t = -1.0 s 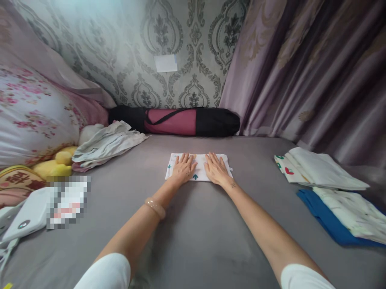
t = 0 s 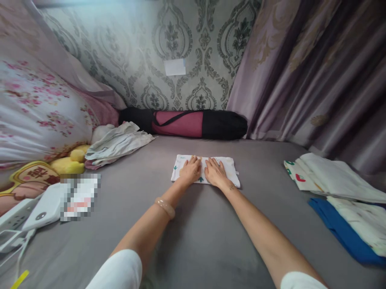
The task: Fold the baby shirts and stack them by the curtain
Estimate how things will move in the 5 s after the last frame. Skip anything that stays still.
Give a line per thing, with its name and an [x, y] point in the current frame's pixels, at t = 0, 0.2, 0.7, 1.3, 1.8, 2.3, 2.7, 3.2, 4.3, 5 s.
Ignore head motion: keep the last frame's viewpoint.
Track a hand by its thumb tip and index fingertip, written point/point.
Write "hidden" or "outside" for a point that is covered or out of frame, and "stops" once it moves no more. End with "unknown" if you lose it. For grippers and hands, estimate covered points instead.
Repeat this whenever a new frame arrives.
white baby shirt with orange cartoon prints: [205, 170] [205, 170] [205, 170] [205, 170] [205, 170] [206, 170] [221, 182] [214, 180] [200, 177] [201, 176]
left hand: [198, 165]/[200, 159] [189, 165]/[190, 159] [187, 166]/[186, 162] [181, 167]/[177, 164] [201, 166]/[201, 159] [206, 166]/[205, 162] [220, 177]/[219, 171] [223, 182]/[222, 170] [192, 171]/[188, 177] [186, 173]/[182, 176]
right hand: [206, 167]/[205, 160] [198, 165]/[197, 157] [193, 167]/[194, 159] [242, 169]/[241, 171] [227, 169]/[230, 173] [228, 168]/[228, 165] [247, 181]/[255, 173] [231, 170]/[237, 156] [209, 161]/[205, 157] [201, 183]/[202, 170]

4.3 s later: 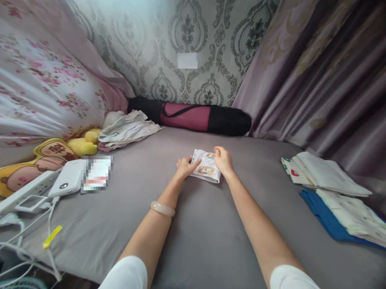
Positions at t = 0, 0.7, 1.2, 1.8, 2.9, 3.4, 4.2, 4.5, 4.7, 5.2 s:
white baby shirt with orange cartoon prints: [206, 165] [206, 165] [207, 168] [204, 166] [207, 166] [206, 166] [206, 157] [209, 143] [209, 164] [217, 166]
left hand: [199, 160]/[194, 166] [193, 161]/[188, 164] [207, 160]/[206, 154] [189, 157]/[189, 154] [183, 153]/[188, 153] [194, 161]/[191, 164] [202, 151]/[200, 150] [204, 151]/[205, 145] [217, 165]/[219, 161] [210, 164]/[211, 163]
right hand: [215, 152]/[211, 149] [207, 170]/[208, 160] [209, 162]/[209, 154] [207, 162]/[210, 154] [190, 166]/[192, 158] [211, 154]/[209, 148] [239, 153]/[234, 151] [240, 153]/[236, 152] [241, 154]/[238, 153] [234, 156]/[230, 158]

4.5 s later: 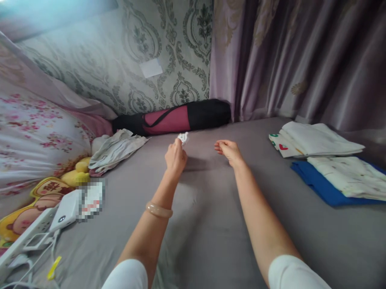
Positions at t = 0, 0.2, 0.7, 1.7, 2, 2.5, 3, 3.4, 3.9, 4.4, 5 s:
white baby shirt with orange cartoon prints: [182, 143] [190, 162] [198, 162] [194, 161] [194, 161] [196, 162] [196, 162] [196, 163] [194, 164] [187, 167] [264, 180]
left hand: [182, 151]/[182, 145] [199, 161]/[202, 156] [193, 162]/[195, 161] [179, 165]/[182, 161] [178, 166]/[181, 161] [173, 167]/[176, 161] [174, 166]/[177, 160] [184, 165]/[184, 167] [188, 164]/[185, 163] [184, 164]/[184, 155] [190, 167]/[195, 163]
right hand: [220, 143]/[216, 143] [222, 143]/[218, 143] [217, 147]/[214, 150] [187, 158]/[190, 150] [189, 159]/[192, 151] [178, 166]/[179, 158] [179, 165]/[179, 158] [209, 151]/[211, 154] [202, 162]/[204, 159] [192, 161]/[195, 155] [267, 164]/[268, 160]

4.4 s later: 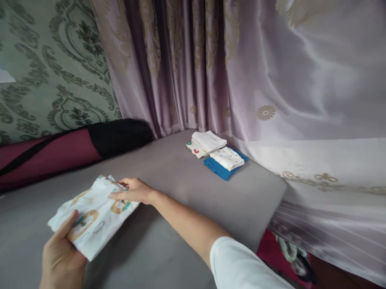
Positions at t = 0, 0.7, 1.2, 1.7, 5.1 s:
white baby shirt with orange cartoon prints: [95, 215] [182, 185] [238, 148] [231, 156] hidden
left hand: [90, 213]/[89, 197] [102, 211]/[110, 201] [102, 213]/[104, 205] [102, 216]/[105, 208] unknown
right hand: [104, 201]/[111, 189] [183, 170]/[183, 166] [241, 141]/[239, 139] [231, 150]/[230, 146] [116, 209]/[120, 197]

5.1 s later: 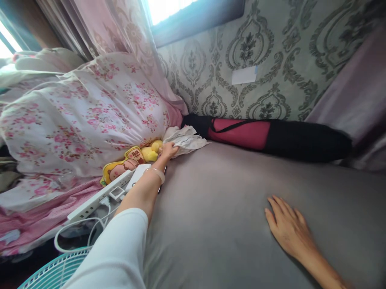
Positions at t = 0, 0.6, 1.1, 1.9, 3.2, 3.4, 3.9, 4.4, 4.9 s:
white baby shirt with bear pocket: hidden [211, 158] [276, 188] [315, 245] [295, 230] [300, 234] [304, 237] [298, 233] [323, 179]
right hand: [269, 211]/[269, 200] [269, 212]/[268, 201] [272, 215]/[272, 201] [338, 207]/[325, 214] [344, 206]/[333, 203] [350, 208]/[336, 202] [356, 207]/[342, 206] [352, 211]/[340, 211] outside

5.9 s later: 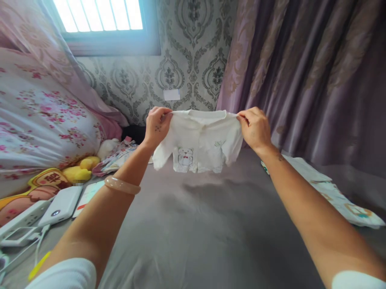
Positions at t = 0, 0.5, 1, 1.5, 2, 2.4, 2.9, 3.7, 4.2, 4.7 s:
white baby shirt with bear pocket: [200, 141] [189, 158] [191, 154] [196, 162] [202, 148] [208, 140] [210, 139] [209, 147] [208, 145] [204, 184]
left hand: [173, 118]/[174, 117] [184, 124]/[183, 123] [191, 109]/[188, 108] [203, 89]/[199, 86] [186, 86]/[186, 82] [179, 104]/[177, 104] [186, 117]/[182, 118] [185, 121]/[182, 122] [177, 120]/[178, 119] [167, 133]/[169, 134]
right hand: [237, 117]/[234, 118] [228, 129]/[225, 130] [211, 156]/[201, 145] [216, 162]/[202, 151] [232, 156]/[222, 153] [242, 112]/[237, 117] [231, 114]/[228, 118] [233, 113]/[231, 119] [244, 118]/[239, 119] [236, 132]/[232, 133]

